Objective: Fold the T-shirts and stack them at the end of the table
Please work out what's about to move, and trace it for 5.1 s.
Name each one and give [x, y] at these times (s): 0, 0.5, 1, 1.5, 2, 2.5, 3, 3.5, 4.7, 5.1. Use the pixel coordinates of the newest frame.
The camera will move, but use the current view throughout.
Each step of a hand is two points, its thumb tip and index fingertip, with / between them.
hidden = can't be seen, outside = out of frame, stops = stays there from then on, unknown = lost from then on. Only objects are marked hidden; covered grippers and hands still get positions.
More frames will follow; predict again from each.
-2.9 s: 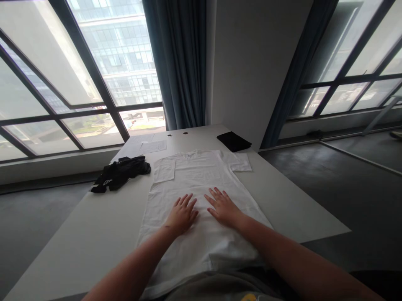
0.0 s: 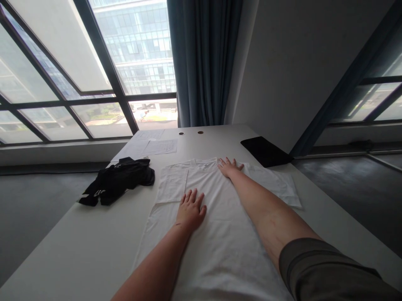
right hand: [218, 164]/[220, 159] [220, 166]/[224, 160] [221, 164]/[224, 159] [219, 165]/[223, 160] [229, 169]/[234, 164] [260, 179]/[265, 173] [285, 185]/[292, 186] [290, 184]/[293, 178] [230, 184]/[231, 174] [237, 173]/[242, 167]

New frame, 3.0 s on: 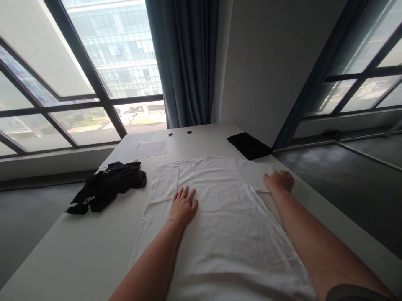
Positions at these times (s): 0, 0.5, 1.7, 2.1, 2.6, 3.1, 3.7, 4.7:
white T-shirt: [212, 217] [213, 217] [212, 219] [210, 216] [210, 210] [209, 209] [206, 221] [206, 221]
right hand: [267, 174]/[274, 175] [271, 173]/[274, 168] [219, 178]/[220, 170] [225, 168]/[230, 162] [222, 162]/[226, 157] [222, 164]/[226, 158] [218, 184]/[219, 174] [252, 239]/[245, 219]

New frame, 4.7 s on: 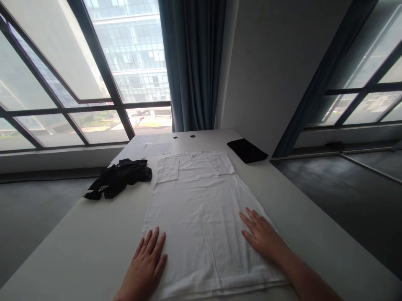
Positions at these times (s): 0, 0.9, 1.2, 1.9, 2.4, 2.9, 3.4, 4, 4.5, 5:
left hand: [162, 254]/[165, 233] [146, 271]/[153, 249] [143, 274]/[150, 252] [143, 274]/[149, 251] [140, 274]/[144, 251] [173, 249]/[174, 234] [194, 233]/[192, 217] [172, 231]/[167, 217] [176, 210]/[169, 199] [165, 204]/[155, 198]
right hand: [241, 229]/[237, 212] [234, 207]/[237, 195] [230, 182]/[231, 176] [237, 182]/[239, 175] [237, 224]/[233, 207] [244, 246]/[240, 225] unknown

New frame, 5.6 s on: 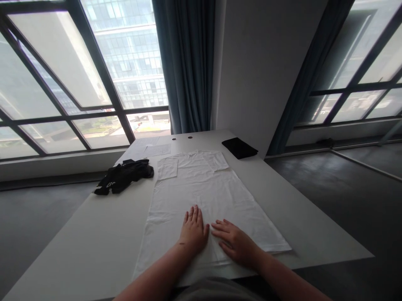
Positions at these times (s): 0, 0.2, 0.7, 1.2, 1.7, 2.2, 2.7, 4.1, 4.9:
left hand: [207, 223]/[200, 209] [218, 223]/[209, 208] [213, 222]/[204, 205] [218, 206]/[211, 195] [219, 198]/[211, 187] [199, 222]/[198, 208] [174, 232]/[171, 218] [166, 234]/[166, 223] [145, 225]/[146, 228]
right hand: [221, 242]/[210, 231] [230, 231]/[222, 223] [231, 229]/[223, 215] [232, 229]/[225, 213] [232, 229]/[225, 214] [231, 230]/[226, 214] [191, 230]/[191, 210] [228, 222]/[225, 207] [159, 175]/[161, 175]

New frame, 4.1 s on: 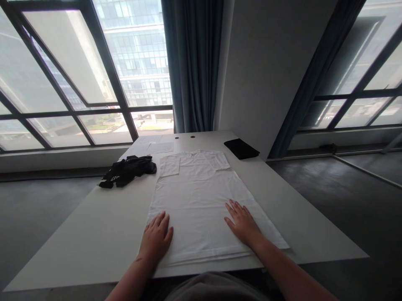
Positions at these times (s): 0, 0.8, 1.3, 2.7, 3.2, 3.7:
white T-shirt: [202, 202] [202, 202] [200, 193] [210, 191] [208, 189] [202, 183]
left hand: [168, 228]/[168, 218] [148, 218]/[149, 221] [147, 219]/[147, 221] [186, 233]/[189, 225] [185, 228]/[187, 207] [169, 228]/[172, 209]
right hand: [228, 219]/[226, 205] [162, 171]/[164, 172] [159, 166]/[158, 164] unknown

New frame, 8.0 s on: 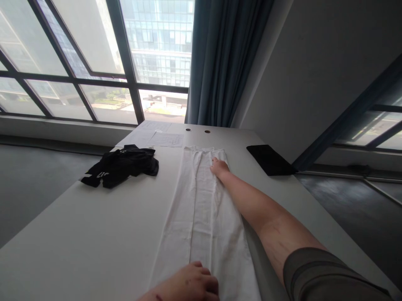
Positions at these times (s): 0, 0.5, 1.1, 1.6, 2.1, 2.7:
white T-shirt: [207, 213] [205, 215] [204, 219] [204, 219] [203, 224] [204, 226]
left hand: outside outside [189, 245]/[195, 226] outside/[193, 277] outside outside/[161, 300]
right hand: [212, 167]/[212, 161] [208, 169]/[208, 163] [201, 220]/[202, 201] outside/[208, 281] outside outside

